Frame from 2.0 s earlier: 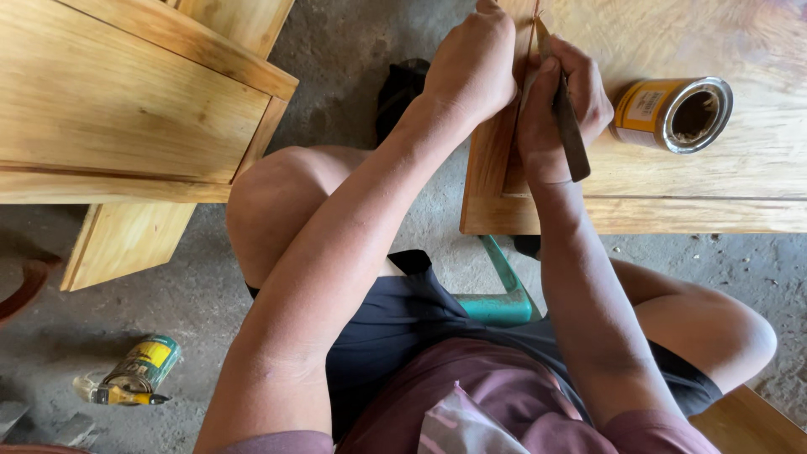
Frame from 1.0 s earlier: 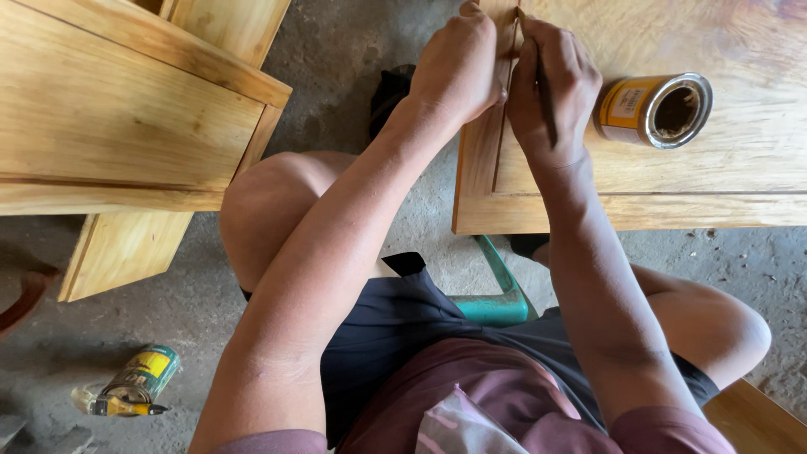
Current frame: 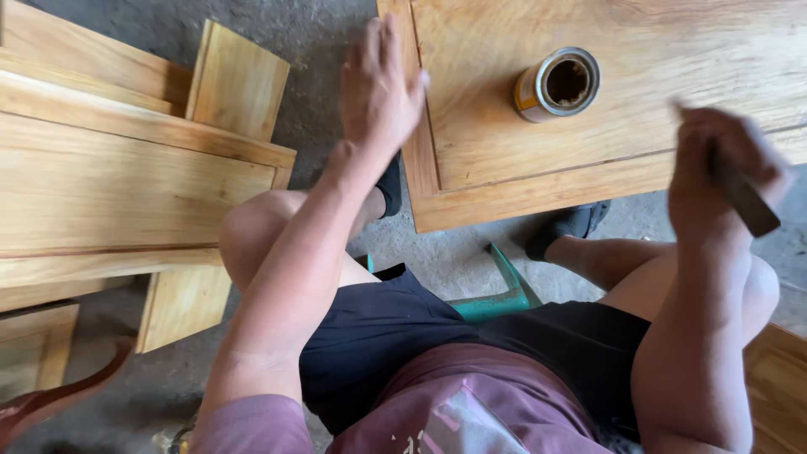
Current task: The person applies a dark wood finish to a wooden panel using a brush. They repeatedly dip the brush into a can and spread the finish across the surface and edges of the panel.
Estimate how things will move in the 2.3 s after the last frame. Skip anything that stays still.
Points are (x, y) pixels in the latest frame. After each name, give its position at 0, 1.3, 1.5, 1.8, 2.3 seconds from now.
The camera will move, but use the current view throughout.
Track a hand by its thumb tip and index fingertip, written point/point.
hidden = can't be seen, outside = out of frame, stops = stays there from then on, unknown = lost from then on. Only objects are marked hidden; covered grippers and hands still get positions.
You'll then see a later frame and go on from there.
small open tin can with yellow label: (557, 84) (563, 119) (467, 81) (510, 131) (520, 179)
flat pointed metal applicator knife: (729, 174) (642, 169) (614, 179) (518, 215) (593, 208)
left hand: (430, 85)/(400, 28) (520, 114)/(518, 54) (449, 73)/(422, 22) (490, 137)/(470, 68) (502, 187)/(511, 128)
right hand: (687, 132)/(682, 125) (661, 184)/(652, 174) (635, 193)/(620, 184) (542, 228)/(526, 216) (629, 230)/(613, 218)

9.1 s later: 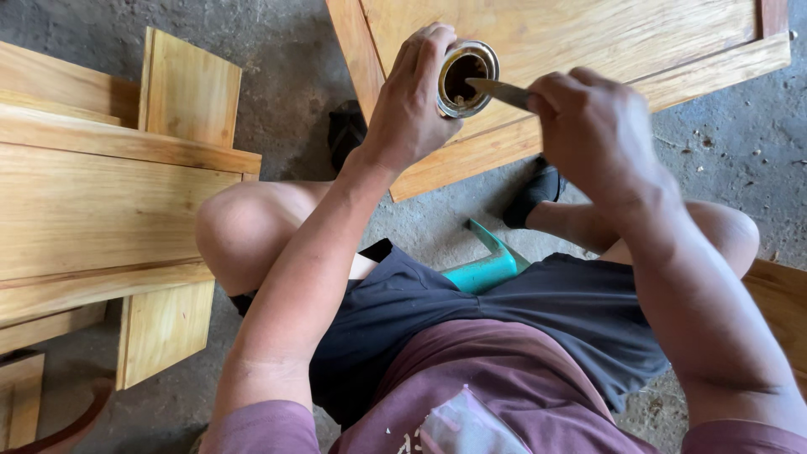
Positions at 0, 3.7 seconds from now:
flat pointed metal applicator knife: (511, 95) (452, 93)
right hand: (540, 92)/(541, 100) (473, 113)/(464, 97)

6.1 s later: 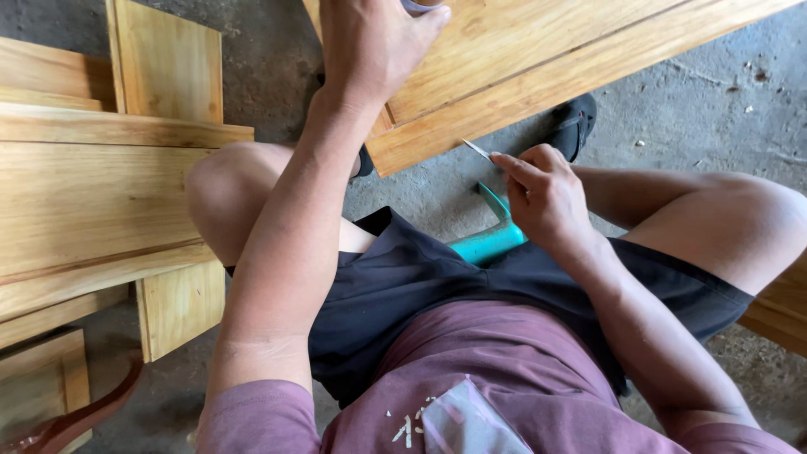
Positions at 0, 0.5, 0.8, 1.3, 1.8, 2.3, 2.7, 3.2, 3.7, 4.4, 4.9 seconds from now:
small open tin can with yellow label: hidden hidden hidden outside outside outside outside (549, 15) (557, 49) (463, 124) outside
flat pointed metal applicator knife: (485, 155) (470, 141) (483, 133) (631, 35) (623, 36) (584, 69) (571, 107) (683, 71) (716, 71) (674, 24) (647, 1)
right hand: (517, 169)/(503, 151) (482, 176)/(468, 153) (500, 166)/(488, 144) (656, 51)/(637, 42) (633, 58)/(621, 41) (602, 96)/(589, 81) (629, 108)/(610, 88) (696, 92)/(691, 78) (722, 80)/(715, 68) (695, 49)/(682, 27) (702, 22)/outside

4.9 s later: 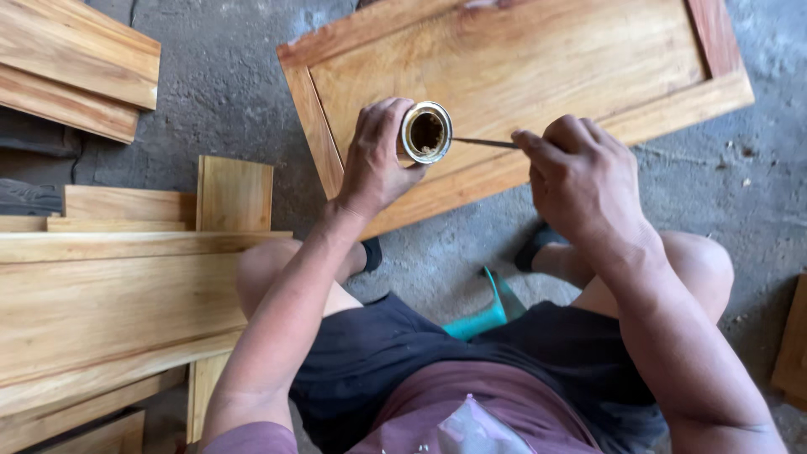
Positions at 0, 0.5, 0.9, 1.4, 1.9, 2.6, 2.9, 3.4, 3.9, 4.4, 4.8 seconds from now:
small open tin can with yellow label: (424, 134) (416, 105) (357, 91) (239, 56) (235, 49) (240, 54) (241, 55) (242, 58) (234, 62) (237, 67) (235, 72)
flat pointed metal applicator knife: (496, 144) (425, 103) (477, 35) (386, 49) (335, 33) (342, 28) (354, 23) (353, 36) (340, 29) (322, 30) (361, 21)
left hand: (428, 156)/(412, 99) (415, 128)/(388, 74) (381, 117)/(333, 80) (282, 68)/(213, 51) (271, 55)/(198, 49) (276, 56)/(200, 48) (275, 57)/(199, 49) (276, 59)/(200, 51) (271, 62)/(193, 54) (266, 63)/(197, 62) (261, 64)/(198, 64)
right hand: (539, 152)/(519, 135) (446, 97)/(442, 97) (502, 48)/(491, 43) (414, 61)/(397, 50) (361, 46)/(345, 35) (362, 41)/(350, 31) (370, 41)/(361, 28) (376, 42)/(363, 29) (369, 33)/(357, 26) (346, 29)/(328, 30) (375, 26)/(360, 18)

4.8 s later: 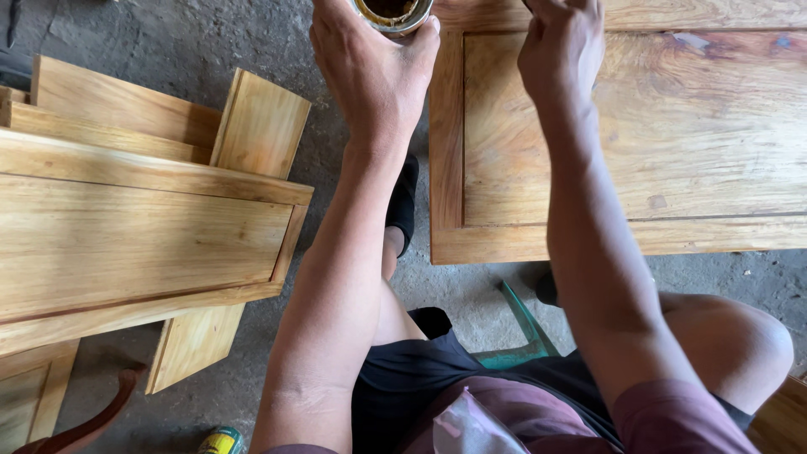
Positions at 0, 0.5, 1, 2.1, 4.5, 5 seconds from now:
flat pointed metal applicator knife: (528, 5) (482, 12) (475, 6) (448, 21) (562, 123) (533, 125)
right hand: (541, 19)/(529, 0) (486, 39)/(479, 13) (495, 21)/outside (488, 29)/(470, 18) (575, 152)/(565, 132) (553, 143)/(541, 127)

